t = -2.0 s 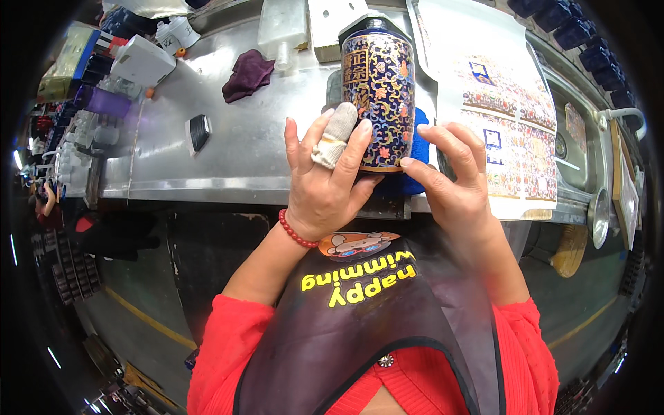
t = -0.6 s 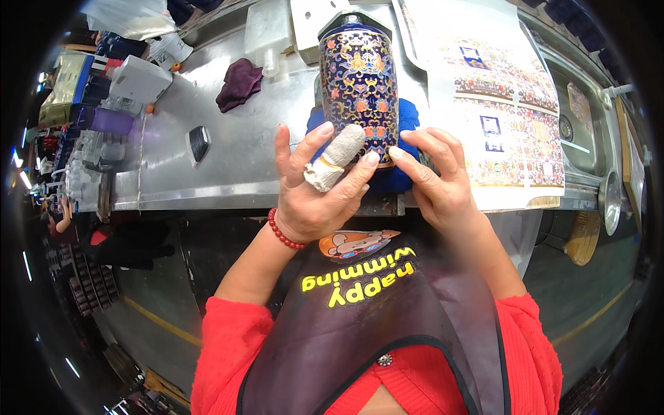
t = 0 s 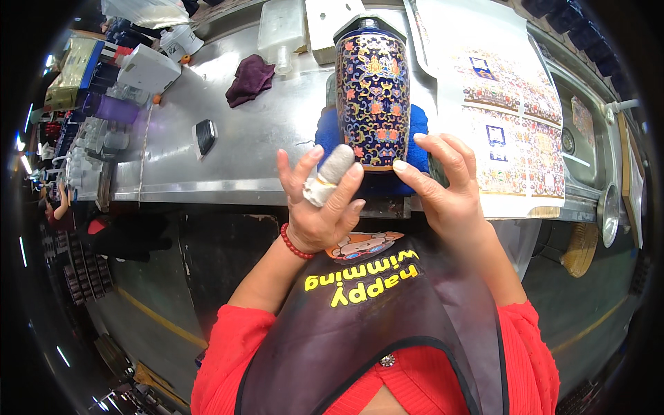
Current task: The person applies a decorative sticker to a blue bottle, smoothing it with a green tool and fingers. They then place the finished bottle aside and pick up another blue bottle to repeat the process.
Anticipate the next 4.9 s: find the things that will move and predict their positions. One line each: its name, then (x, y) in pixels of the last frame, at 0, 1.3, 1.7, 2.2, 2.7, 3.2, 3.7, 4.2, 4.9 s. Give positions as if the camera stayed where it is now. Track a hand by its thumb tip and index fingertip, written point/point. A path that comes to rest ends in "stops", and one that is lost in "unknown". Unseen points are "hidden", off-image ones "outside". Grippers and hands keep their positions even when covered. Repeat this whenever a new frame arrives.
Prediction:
green scraper tool: (437, 170) (383, 189) (388, 186) (416, 167) (429, 167) (432, 166) (432, 167) (423, 167) (418, 170)
left hand: (358, 198)/(359, 170) (367, 165)/(359, 100) (366, 181)/(358, 104) (353, 160)/(341, 103) (355, 187)/(352, 151) (361, 166)/(342, 108) (370, 164)/(340, 98) (346, 197)/(358, 175) (342, 201)/(349, 170)
right hand: (422, 183)/(400, 163) (404, 208)/(395, 194) (402, 191)/(396, 177) (410, 160)/(417, 146) (426, 154)/(427, 148) (430, 157)/(432, 150) (430, 162)/(434, 152) (419, 156)/(424, 153) (412, 159)/(419, 153)

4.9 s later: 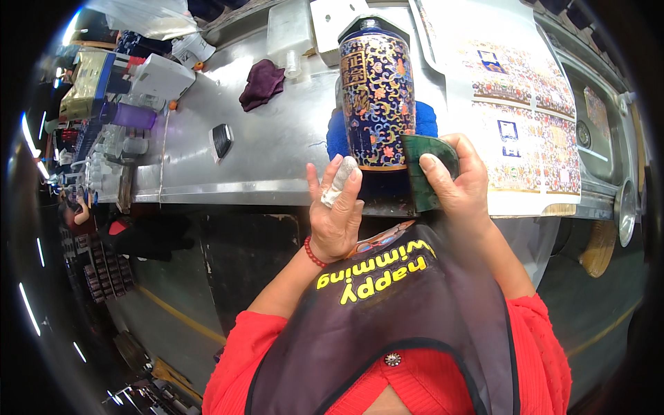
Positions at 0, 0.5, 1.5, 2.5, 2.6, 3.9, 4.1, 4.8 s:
green scraper tool: (427, 168) (430, 168) (435, 169) (439, 170) (439, 170) (374, 218) (378, 206) (431, 101)
left hand: (354, 200)/(359, 170) (360, 192)/(380, 174) (357, 189)/(361, 167) (388, 167)/(353, 96) (387, 169)/(351, 97) (389, 167)/(352, 90) (395, 168)/(348, 89) (390, 205)/(380, 118)
right hand: (421, 157)/(428, 151) (423, 157)/(430, 153) (427, 159)/(435, 155) (436, 160)/(440, 156) (435, 162)/(439, 157) (405, 225)/(387, 215) (409, 212)/(393, 201) (429, 108)/(430, 91)

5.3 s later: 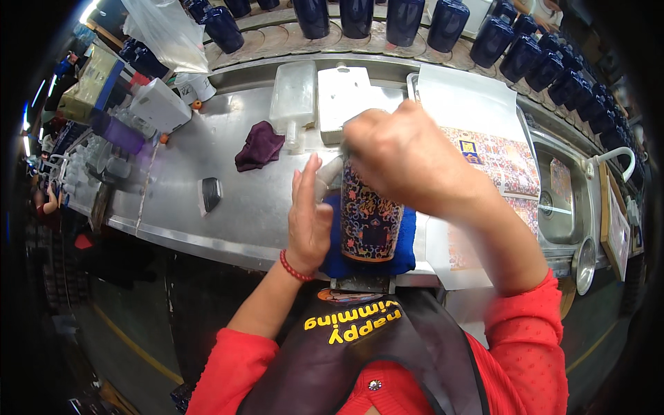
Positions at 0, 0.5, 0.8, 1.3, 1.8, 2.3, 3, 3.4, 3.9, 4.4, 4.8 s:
green scraper tool: (411, 170) (403, 136) (408, 124) (413, 107) (426, 171) (417, 189) (430, 158) (414, 185) (423, 193) (426, 191) (406, 211)
left hand: (325, 208)/(315, 156) (377, 260)/(349, 199) (375, 259)/(344, 197) (377, 259)/(356, 199) (366, 225)/(357, 137) (391, 280)/(404, 246) (369, 252)/(340, 198) (370, 256)/(346, 194) (374, 256)/(357, 196) (371, 260)/(352, 194) (380, 255)/(353, 199)
right hand: (367, 161)/(375, 155) (390, 157)/(394, 133) (407, 136)/(407, 120) (409, 114)/(416, 104) (425, 162)/(424, 161) (413, 179)/(413, 171) (415, 152)/(420, 149) (412, 175)/(416, 169) (421, 181)/(423, 177) (422, 182)/(424, 176) (406, 218)/(406, 203)

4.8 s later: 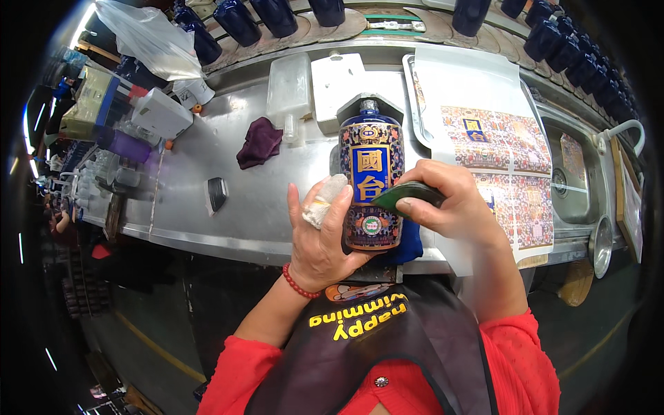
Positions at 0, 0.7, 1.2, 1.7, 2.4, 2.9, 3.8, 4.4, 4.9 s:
green scraper tool: (407, 196) (404, 121) (410, 237) (430, 169) (418, 191) (415, 174) (407, 140) hidden hidden
left hand: (385, 243)/(349, 187) (390, 243)/(360, 203) (380, 247)/(344, 185) (375, 254)/(338, 187) (397, 213)/(368, 122) (384, 197)/(357, 126) (387, 195)/(363, 126) (389, 219)/(357, 130) (379, 257)/(344, 176)
right hand: (407, 203)/(406, 187) (393, 113)/(403, 104) (403, 232)/(393, 220) (419, 161)/(424, 158) (413, 181)/(417, 177) (422, 162)/(404, 126) (406, 162)/(382, 128) (422, 167)/(398, 122) (424, 171)/(406, 124)

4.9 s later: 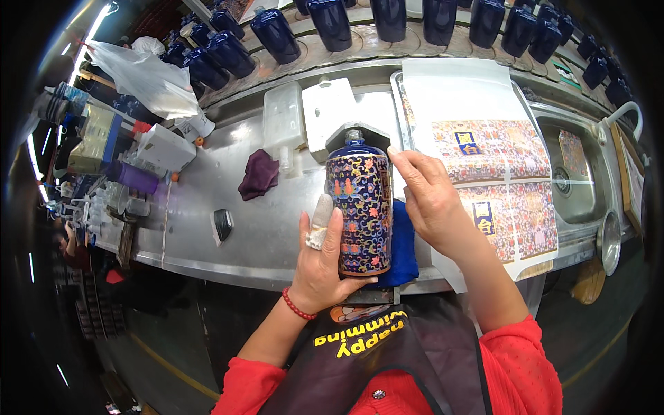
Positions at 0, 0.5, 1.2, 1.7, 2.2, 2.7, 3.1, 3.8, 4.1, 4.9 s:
blue bottle with ornate floral decal: (360, 207) (362, 208) (364, 208) (364, 208) (367, 206) (359, 207) (360, 208) (358, 210) (359, 212) (356, 229)
green scraper tool: hidden hidden hidden hidden hidden (380, 210) (382, 187) (396, 187) (394, 242) (399, 314)
left hand: (376, 280)/(335, 206) (360, 231)/(326, 164) (373, 232)/(336, 159) (376, 233)/(333, 158) (389, 252)/(337, 156) (371, 302)/(331, 229) (355, 280)/(314, 209) (366, 287)/(332, 206) (338, 275)/(316, 216) (336, 139)/(351, 148)
right hand: (415, 193)/(390, 150) (407, 194)/(374, 157) (407, 196)/(374, 159) (406, 195)/(374, 159) (406, 194)/(374, 155) (399, 223)/(383, 205) (383, 199)/(377, 179) (392, 205)/(388, 186) (404, 246)/(388, 233) (401, 301)/(386, 291)

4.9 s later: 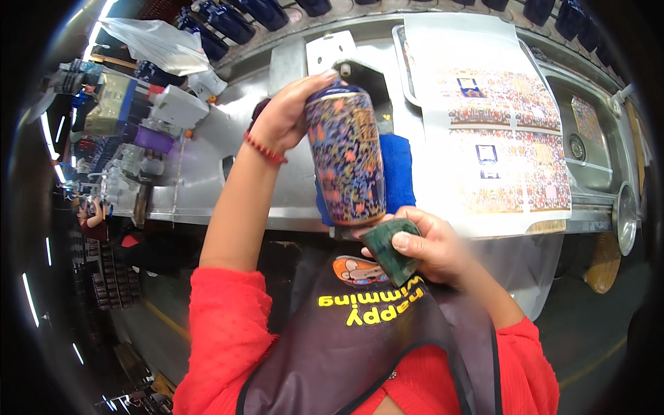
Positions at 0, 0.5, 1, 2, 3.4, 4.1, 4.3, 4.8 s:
blue bottle with ornate floral decal: (345, 151) (276, 196) (211, 295) (273, 373) hidden hidden hidden hidden
green scraper tool: (392, 249) (371, 246) (296, 282) hidden (356, 6) outside outside (404, 150)
plain dark blue bottle: hidden hidden hidden hidden outside outside outside (365, 165)
left hand: (329, 72)/(345, 83) (207, 194)/(216, 159) (172, 300)/(167, 291) (267, 377)/(266, 382) (254, 244)/(245, 232) (295, 188)/(291, 167) (280, 163)/(267, 131) (336, 122)/(360, 115)
right hand: (394, 234)/(380, 224) (371, 250)/(366, 243) (293, 283)/(289, 277) (259, 171)/(248, 175) outside outside outside (382, 96)/(370, 106)

